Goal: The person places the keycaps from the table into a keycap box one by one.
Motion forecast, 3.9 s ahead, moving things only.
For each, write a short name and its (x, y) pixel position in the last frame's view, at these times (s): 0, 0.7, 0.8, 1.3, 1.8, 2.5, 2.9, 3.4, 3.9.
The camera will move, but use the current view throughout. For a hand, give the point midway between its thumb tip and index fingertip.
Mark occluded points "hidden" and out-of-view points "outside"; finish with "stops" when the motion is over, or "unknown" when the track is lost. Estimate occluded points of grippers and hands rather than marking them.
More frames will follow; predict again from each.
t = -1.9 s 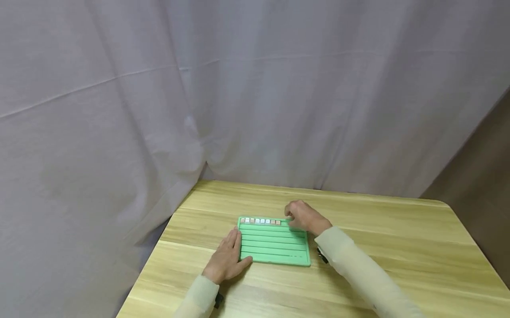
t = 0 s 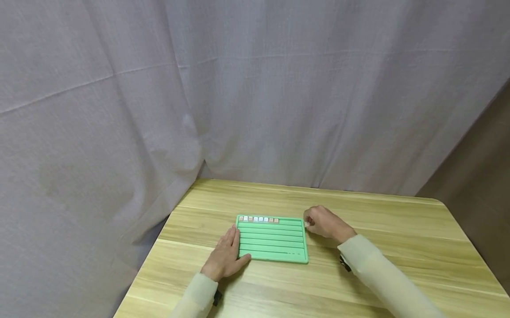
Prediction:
small white printed keycap: (307, 224) (284, 219) stops
right hand: (314, 225) (293, 220) stops

